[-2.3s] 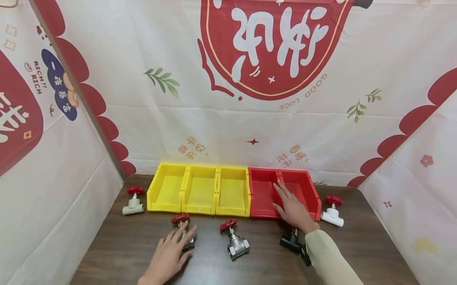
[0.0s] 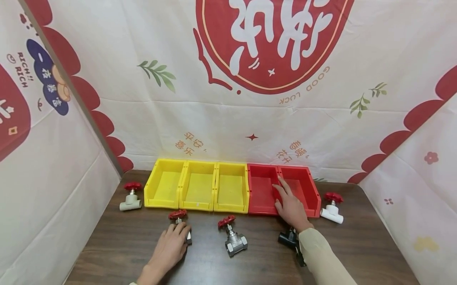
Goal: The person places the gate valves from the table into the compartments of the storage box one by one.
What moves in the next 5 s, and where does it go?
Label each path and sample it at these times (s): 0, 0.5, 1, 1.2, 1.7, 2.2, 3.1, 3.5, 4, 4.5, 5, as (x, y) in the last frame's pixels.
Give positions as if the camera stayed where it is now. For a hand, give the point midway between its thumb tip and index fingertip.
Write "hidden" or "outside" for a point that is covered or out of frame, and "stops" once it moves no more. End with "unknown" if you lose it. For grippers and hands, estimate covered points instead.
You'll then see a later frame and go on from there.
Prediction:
steel gate valve with red handwheel: (180, 229) (180, 229) (179, 229) (177, 229) (171, 225) (163, 211) (164, 185) (166, 182) stops
left hand: (196, 236) (195, 236) (193, 236) (192, 236) (184, 232) (176, 217) (177, 191) (179, 188) (182, 187) (180, 188) (180, 191)

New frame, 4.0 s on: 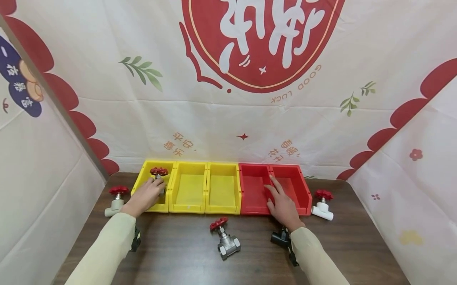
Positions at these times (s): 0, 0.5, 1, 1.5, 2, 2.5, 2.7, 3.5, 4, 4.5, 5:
left hand: (172, 190) (170, 191) (170, 194) (171, 193) (171, 194) (172, 192) (172, 190) (157, 190) (144, 199) (141, 205) (135, 206)

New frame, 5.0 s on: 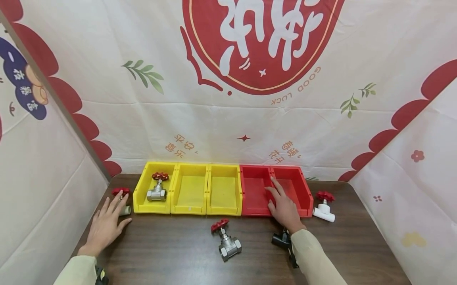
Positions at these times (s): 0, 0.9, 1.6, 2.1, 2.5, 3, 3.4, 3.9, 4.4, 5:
gray plastic gate valve with red handwheel: (120, 203) (119, 203) (120, 203) (120, 204) (120, 205) (118, 204) (116, 201) (121, 193) (137, 185) (149, 181)
left hand: (137, 207) (135, 210) (135, 212) (133, 213) (134, 214) (132, 213) (130, 209) (136, 201) (152, 191) (164, 188)

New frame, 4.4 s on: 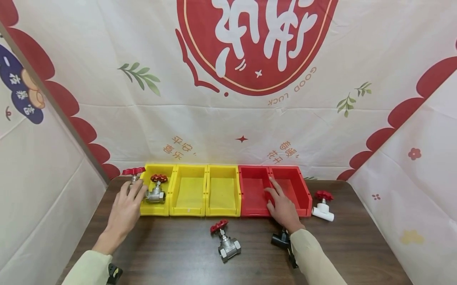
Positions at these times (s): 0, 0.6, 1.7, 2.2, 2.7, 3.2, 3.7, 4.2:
gray plastic gate valve with red handwheel: (135, 187) (148, 183) (165, 181) (172, 180) (185, 183) (188, 185) stops
left hand: (150, 193) (162, 190) (179, 190) (186, 188) (198, 190) (201, 194) stops

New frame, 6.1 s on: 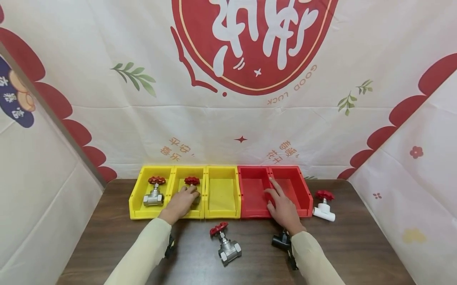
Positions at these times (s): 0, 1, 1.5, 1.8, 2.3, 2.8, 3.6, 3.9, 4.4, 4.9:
left hand: (202, 197) (209, 196) (217, 211) (223, 218) (238, 232) (248, 242) (249, 248) (246, 250) stops

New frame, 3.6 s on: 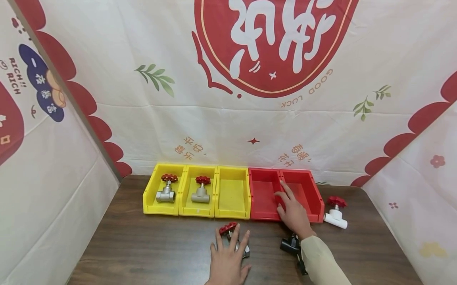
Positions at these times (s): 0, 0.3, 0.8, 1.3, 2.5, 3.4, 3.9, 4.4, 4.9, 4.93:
steel gate valve with red handwheel: (234, 242) (234, 242) (234, 242) (233, 243) (232, 243) (232, 243) (232, 229) (234, 214) (233, 208) (233, 207)
left hand: (258, 249) (255, 251) (254, 250) (252, 249) (245, 246) (247, 247) (246, 236) (248, 219) (246, 214) (246, 213)

